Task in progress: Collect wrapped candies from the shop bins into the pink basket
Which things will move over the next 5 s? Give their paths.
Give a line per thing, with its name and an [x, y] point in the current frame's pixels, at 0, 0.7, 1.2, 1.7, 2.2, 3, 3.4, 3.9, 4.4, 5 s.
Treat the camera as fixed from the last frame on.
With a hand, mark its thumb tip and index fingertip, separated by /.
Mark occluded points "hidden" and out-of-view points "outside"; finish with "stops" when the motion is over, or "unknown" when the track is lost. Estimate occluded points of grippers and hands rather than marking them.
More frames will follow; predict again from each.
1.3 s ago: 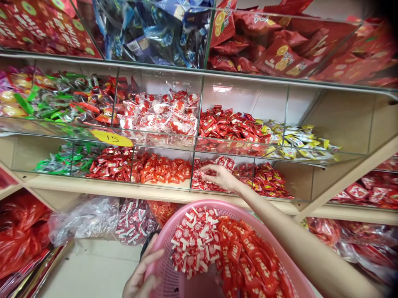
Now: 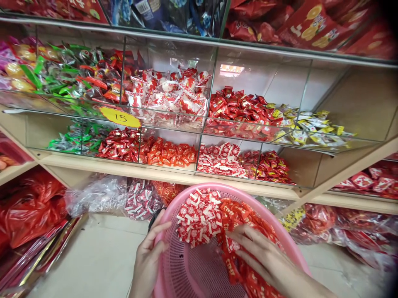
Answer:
pink plastic basket: [229, 257] [230, 248] [231, 248] [231, 246] [229, 242] [231, 245] [229, 242] [228, 244] [230, 248] [229, 254]
right hand: [241, 253]/[224, 232] [219, 191]/[214, 191] [213, 191]/[208, 192] [215, 186]/[213, 187] [214, 164]/[217, 160] [217, 162]/[213, 155] [212, 161]/[211, 157] [201, 165]/[206, 162] [212, 168]/[207, 163] [208, 158]/[206, 158]

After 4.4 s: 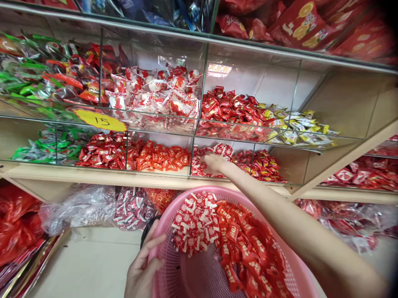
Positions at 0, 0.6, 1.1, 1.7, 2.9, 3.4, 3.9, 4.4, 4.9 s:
pink plastic basket: [230, 258] [230, 265] [233, 274] [232, 275] [233, 273] [233, 273] [232, 267] stops
red and white wrapped candy: hidden hidden [229, 232] [222, 239] [216, 229] hidden hidden hidden hidden
right hand: [207, 171]/[201, 166] [202, 162]/[200, 161] [223, 221]/[224, 219] [225, 251]/[219, 243] [219, 234]/[213, 233] [214, 232]/[212, 236] [213, 228]/[212, 233] [214, 177]/[214, 177] [210, 173]/[211, 166]

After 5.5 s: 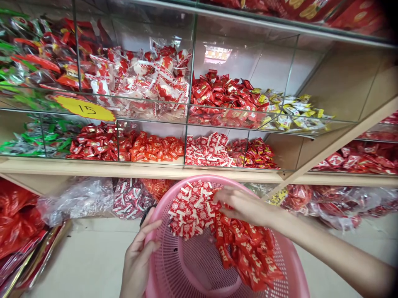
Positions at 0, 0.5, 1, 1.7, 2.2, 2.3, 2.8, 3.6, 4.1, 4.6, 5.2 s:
right hand: [223, 209]/[219, 209] [211, 214]/[211, 217] [210, 212]/[207, 215] [209, 214]/[211, 210] [216, 157]/[217, 156] [214, 157]/[215, 155] [220, 150]/[220, 153] [194, 184]/[195, 185] [209, 156]/[209, 159] [216, 157]/[215, 161] [225, 199]/[226, 201]

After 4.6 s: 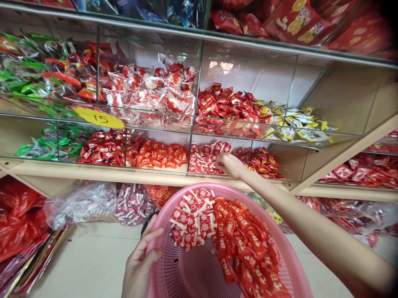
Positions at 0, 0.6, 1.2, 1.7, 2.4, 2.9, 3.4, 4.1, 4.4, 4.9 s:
pink plastic basket: [226, 254] [227, 259] [229, 274] [228, 268] [230, 274] [231, 277] [230, 274] [230, 266] stops
red and white wrapped candy: hidden [224, 209] [196, 279] [216, 228] [211, 266] [196, 286] [204, 257] hidden hidden hidden
right hand: [220, 165]/[219, 169] [228, 209]/[230, 211] [200, 272]/[198, 268] [216, 225]/[216, 227] [215, 255]/[214, 257] [205, 281]/[203, 274] [213, 259]/[209, 258] [217, 223]/[216, 222] [220, 216]/[221, 214] [214, 210]/[220, 206]

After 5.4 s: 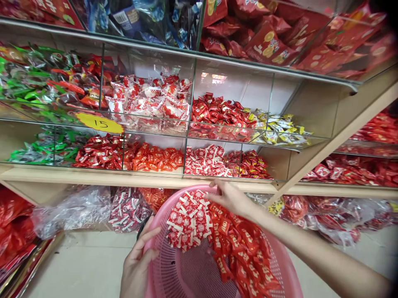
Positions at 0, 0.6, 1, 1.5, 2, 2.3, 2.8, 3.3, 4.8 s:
pink plastic basket: [221, 256] [221, 256] [223, 259] [225, 265] [222, 261] [223, 257] stops
red and white wrapped candy: hidden hidden [222, 164] [204, 257] [190, 192] [190, 194] hidden hidden hidden
right hand: [208, 194]/[210, 189] [218, 171]/[220, 165] [222, 169]/[223, 167] [206, 259]/[208, 258] [193, 195]/[196, 194] [195, 193]/[195, 198] [219, 168]/[217, 170] [224, 173]/[222, 169] [182, 206]/[177, 209]

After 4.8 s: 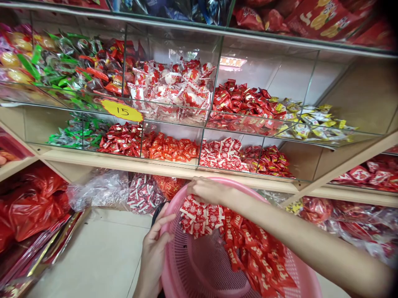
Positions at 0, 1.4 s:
right hand: [195, 195]/[191, 198] [230, 166]/[229, 166]

